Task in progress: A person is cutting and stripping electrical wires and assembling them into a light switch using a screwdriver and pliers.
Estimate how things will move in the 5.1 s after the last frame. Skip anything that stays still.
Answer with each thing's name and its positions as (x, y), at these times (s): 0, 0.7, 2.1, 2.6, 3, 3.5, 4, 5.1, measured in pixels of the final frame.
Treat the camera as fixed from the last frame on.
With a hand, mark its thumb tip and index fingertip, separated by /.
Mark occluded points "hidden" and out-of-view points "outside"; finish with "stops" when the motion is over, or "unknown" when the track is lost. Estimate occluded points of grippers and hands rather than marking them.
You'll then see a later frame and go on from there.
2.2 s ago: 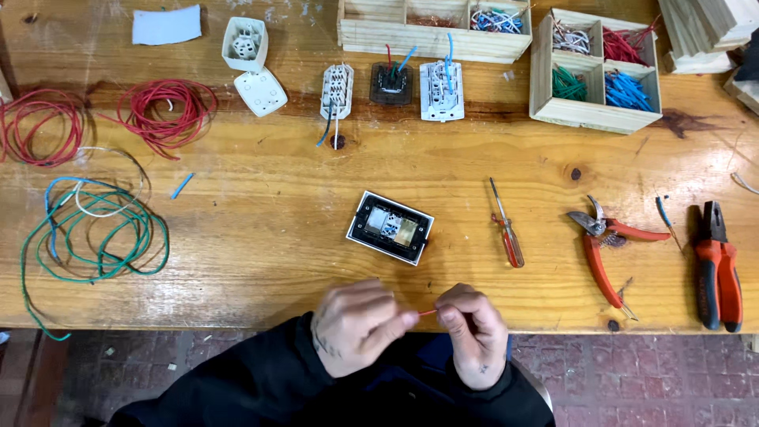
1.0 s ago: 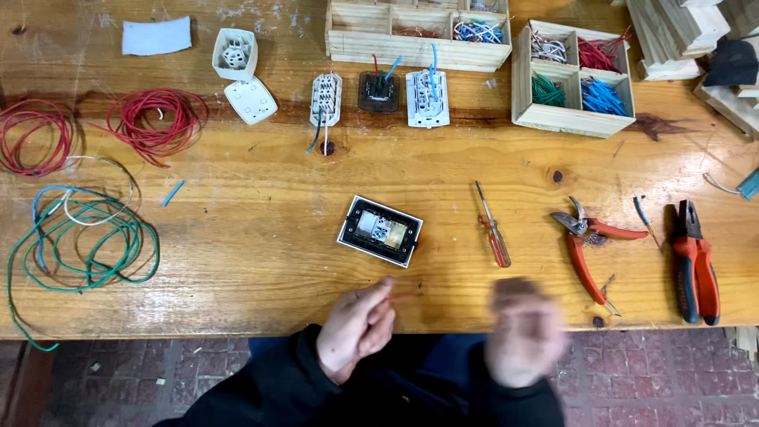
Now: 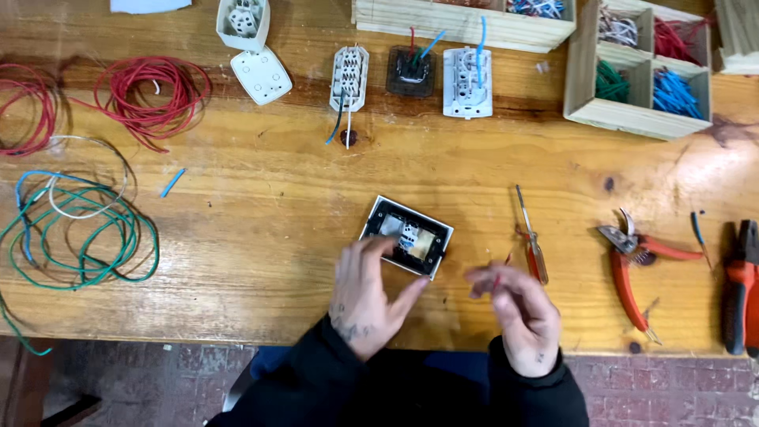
short red wire piece: (500, 272) (444, 224) (420, 236) (422, 240) (423, 245) (426, 249) (429, 248) (401, 254)
black and white light switch: (407, 237) (411, 243) (410, 245) (414, 245) stops
red-handled screwdriver: (530, 242) (530, 242) (530, 242) (530, 242) (530, 242) (530, 242) (530, 242) (482, 312)
left hand: (426, 281)/(395, 245) (415, 255)/(417, 233) (413, 257)/(411, 238) (415, 256)/(411, 238) (421, 263)/(421, 239) (418, 272)/(414, 214) (451, 298)/(393, 229) (420, 274)/(411, 229)
right hand: (496, 294)/(488, 274) (439, 228)/(434, 219) (421, 235)/(417, 233) (537, 237)/(533, 235) (584, 307)/(586, 321) (523, 318)/(523, 312) (715, 332)/(709, 320) (489, 335)/(497, 313)

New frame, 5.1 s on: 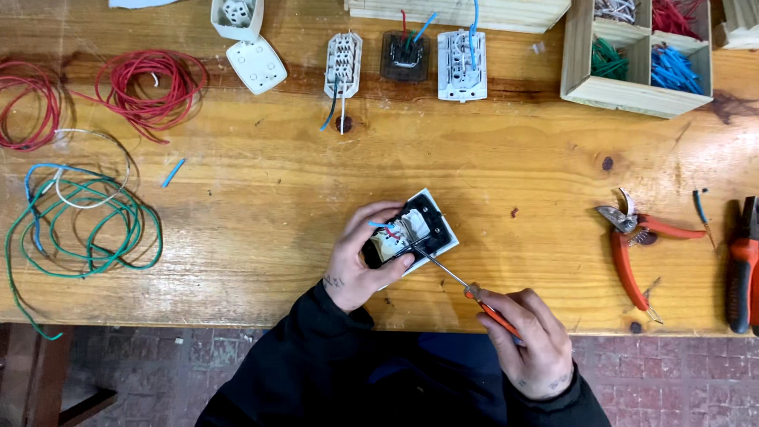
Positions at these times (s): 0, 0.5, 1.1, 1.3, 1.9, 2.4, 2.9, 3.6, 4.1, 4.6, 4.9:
short red wire piece: (393, 238) (407, 245) (407, 244) (411, 250) (412, 254) (418, 254) (416, 257) (414, 258) (412, 259) stops
red-handled screwdriver: (474, 294) (472, 292) (468, 289) (472, 286) (456, 294) (471, 293) (464, 292) (460, 292) stops
left hand: (412, 257)/(403, 214) (420, 265)/(405, 217) (418, 264)/(407, 220) (419, 263)/(408, 219) (420, 264)/(411, 223) (426, 266)/(409, 225) (423, 269)/(410, 228) (424, 264)/(402, 226) (428, 268)/(404, 234) (419, 265)/(397, 232) (418, 269)/(400, 232)
right hand: (481, 317)/(488, 294) (494, 313)/(472, 297) (478, 308)/(477, 282) (492, 292)/(474, 288) (464, 301)/(470, 304) (464, 303)/(474, 284) (471, 284)/(477, 303) (469, 283)/(472, 297) (454, 306)/(461, 292) (472, 299)/(462, 279) (452, 305)/(460, 289)

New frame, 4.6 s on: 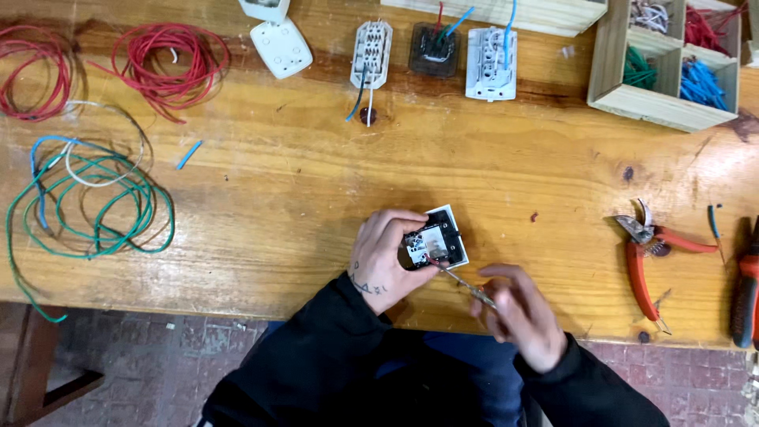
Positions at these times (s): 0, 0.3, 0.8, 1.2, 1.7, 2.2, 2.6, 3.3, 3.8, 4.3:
short red wire piece: (432, 259) (429, 257) (424, 253) (421, 255) (418, 256) (418, 255) (416, 258) (410, 236) (406, 222) (406, 221)
black and white light switch: (432, 242) (430, 243) (427, 239) (420, 244) (424, 240) (422, 244) (417, 244) (415, 225) (403, 235) (409, 234)
red-handled screwdriver: (478, 293) (472, 294) (473, 293) (461, 302) (461, 297) (465, 294) (458, 293) (478, 312) (515, 306) (485, 298)
left hand: (439, 262)/(420, 227) (437, 265)/(422, 227) (443, 263)/(419, 223) (434, 266)/(417, 228) (436, 266)/(420, 219) (430, 267)/(424, 225) (426, 265)/(421, 225) (424, 245)/(398, 210) (387, 265)/(362, 234) (400, 258)/(385, 214)
right hand: (492, 298)/(480, 278) (468, 303)/(479, 287) (494, 293)/(471, 285) (461, 313)/(471, 300) (472, 292)/(456, 304) (459, 303)/(462, 288) (463, 292)/(462, 301) (481, 321)/(472, 317) (514, 316)/(505, 298) (488, 318)/(488, 288)

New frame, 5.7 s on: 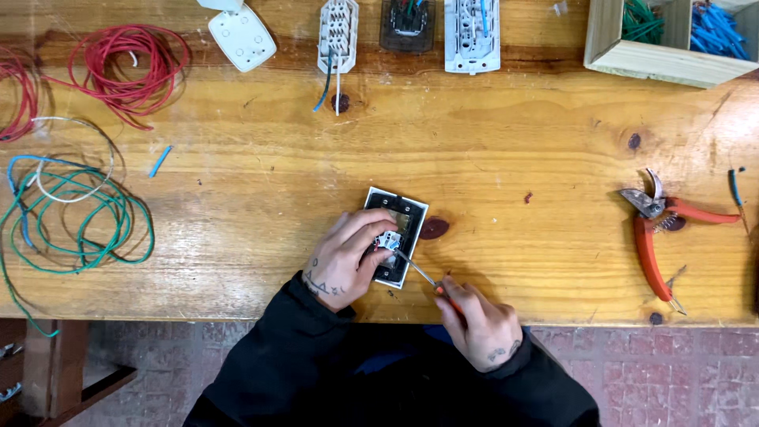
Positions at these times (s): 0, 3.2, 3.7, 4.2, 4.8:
black and white light switch: (393, 237) (392, 198) stops
red-handled screwdriver: (439, 289) hidden hidden hidden (555, 229)
long coiled green wire: (81, 223) (90, 222) (88, 228) (2, 315) (66, 330)
left hand: (389, 244)/(394, 226) (21, 291)/outside outside (288, 340)/(279, 331) (351, 404)/(342, 369)

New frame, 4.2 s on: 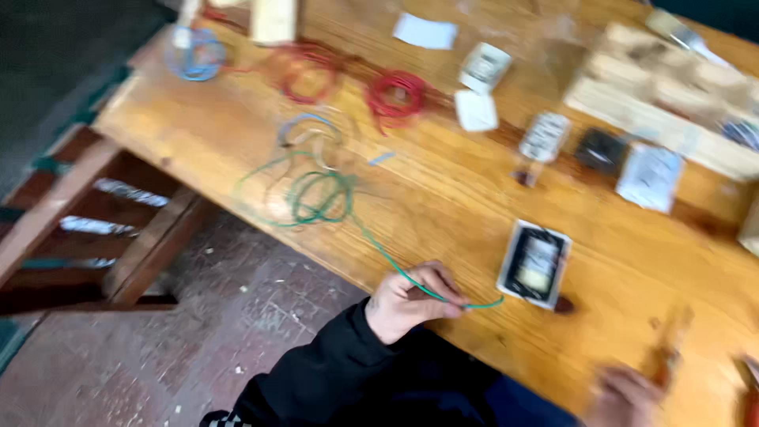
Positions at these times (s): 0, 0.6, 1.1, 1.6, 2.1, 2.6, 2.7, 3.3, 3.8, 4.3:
long coiled green wire: (314, 197) (354, 220) (367, 217) (343, 205) (340, 229) (337, 220) (337, 219) (326, 218) stops
orange and grey combination pliers: hidden outside outside outside outside (532, 373) (528, 371) (507, 358) (503, 357) (478, 362)
left hand: (456, 312)/(453, 302) (490, 383)/(492, 353) (459, 316)/(462, 314) (423, 307)/(425, 300) (481, 330)/(485, 320) (497, 337)/(480, 328) (498, 339)/(478, 331) (477, 335)/(452, 329) (482, 338)/(461, 324) (452, 341)/(478, 308)

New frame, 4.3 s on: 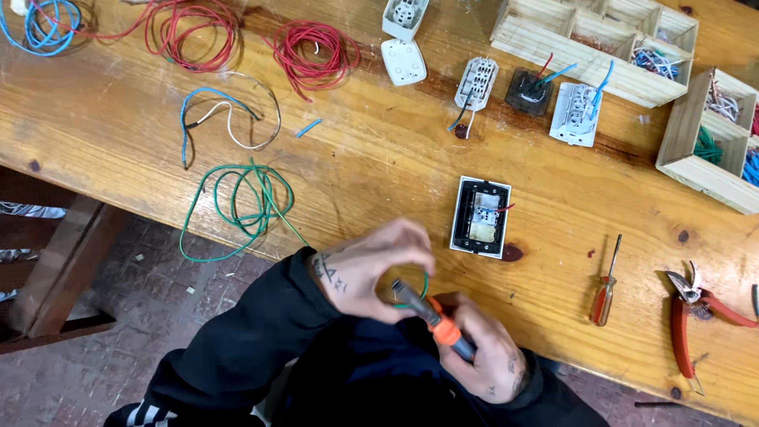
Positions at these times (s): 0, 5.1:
orange and grey combination pliers: (440, 325) outside
short green wire piece: (421, 294) (544, 311)
left hand: (411, 313)/(432, 275) (531, 344)/(533, 295)
right hand: (441, 335)/(451, 332) (547, 323)/(545, 314)

